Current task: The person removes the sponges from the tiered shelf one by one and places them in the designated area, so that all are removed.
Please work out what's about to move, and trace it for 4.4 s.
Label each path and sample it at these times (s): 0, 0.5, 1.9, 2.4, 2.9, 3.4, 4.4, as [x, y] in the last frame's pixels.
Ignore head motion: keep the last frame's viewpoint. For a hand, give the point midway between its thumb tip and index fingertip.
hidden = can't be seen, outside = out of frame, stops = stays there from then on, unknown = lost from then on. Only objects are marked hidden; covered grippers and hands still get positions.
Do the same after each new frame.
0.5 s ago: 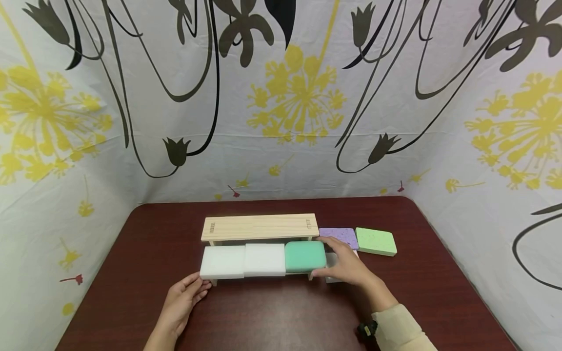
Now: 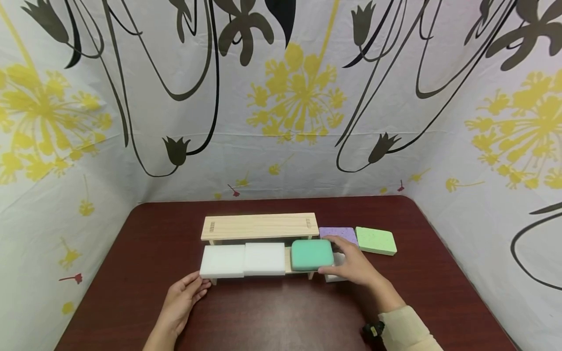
teal green sponge: [312, 254] [332, 254] [374, 256] [386, 256] [385, 260] [386, 264] [386, 265]
right hand: [325, 254] [345, 253] [389, 255] [400, 256] [399, 260] [400, 263] [401, 252]

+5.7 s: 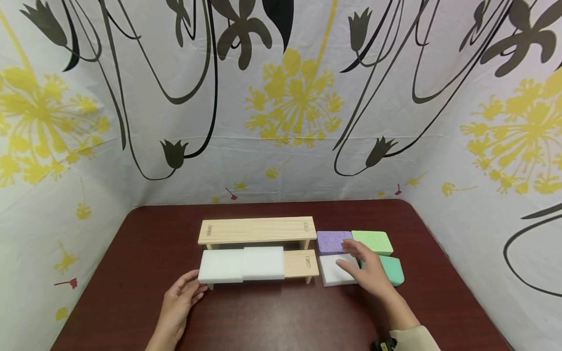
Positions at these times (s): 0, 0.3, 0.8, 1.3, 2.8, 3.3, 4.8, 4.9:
white sponge: [263, 262] [263, 262] [263, 262] [263, 262] [263, 262] [263, 262] [274, 261] [275, 261]
right hand: [345, 251] [333, 252] [325, 251] [316, 254] [292, 258] [285, 260] [294, 261] [295, 261]

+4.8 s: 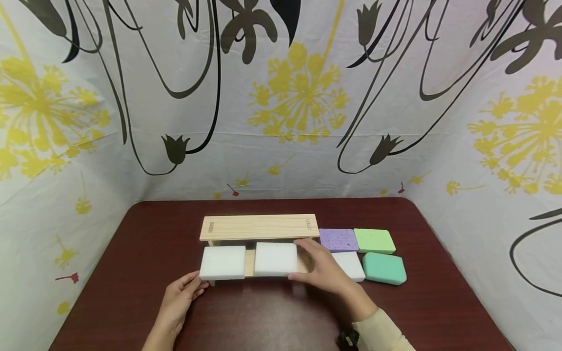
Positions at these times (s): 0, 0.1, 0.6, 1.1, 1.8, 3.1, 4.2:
white sponge: [276, 259] [277, 259] [286, 260] [295, 261] [307, 263] [327, 271] [343, 279]
right hand: [296, 259] [298, 260] [306, 260] [314, 262] [326, 263] [345, 273] [362, 281]

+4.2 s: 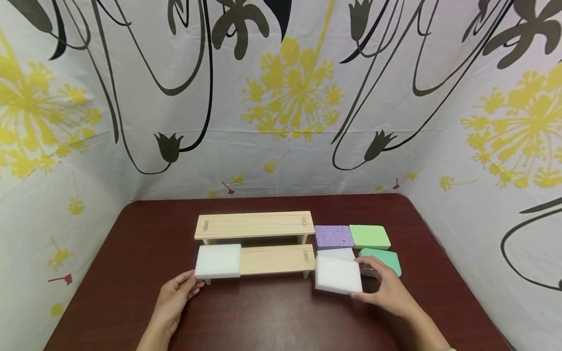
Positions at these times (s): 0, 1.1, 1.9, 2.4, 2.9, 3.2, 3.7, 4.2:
white sponge: [338, 275] [349, 299] [347, 304] stops
right hand: [357, 277] [369, 299] [364, 280] [339, 263] [311, 261] [298, 263] [286, 263] [275, 261]

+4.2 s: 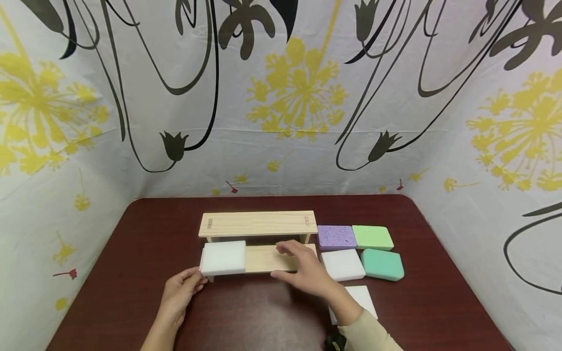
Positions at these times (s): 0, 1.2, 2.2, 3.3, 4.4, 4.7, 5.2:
white sponge: [223, 257] [223, 257] [223, 258] [223, 261] [255, 262] [266, 261] [281, 261]
right hand: [278, 260] [256, 257] [245, 255] [243, 261] [275, 263] [286, 262] [300, 263]

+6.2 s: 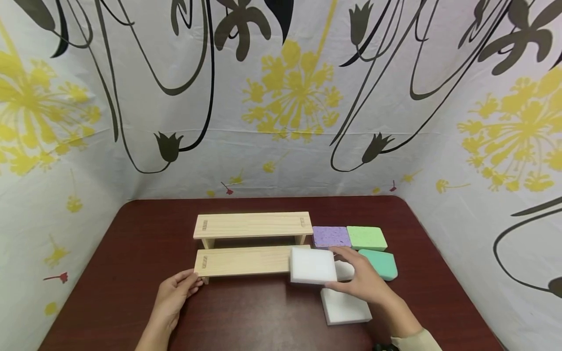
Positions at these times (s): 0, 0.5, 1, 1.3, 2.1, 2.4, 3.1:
white sponge: [313, 266] [332, 270] [351, 272] [359, 275] [382, 283] [390, 290] [389, 298]
right hand: [332, 267] [351, 270] [368, 274] [376, 277] [400, 285] [408, 291] [408, 297]

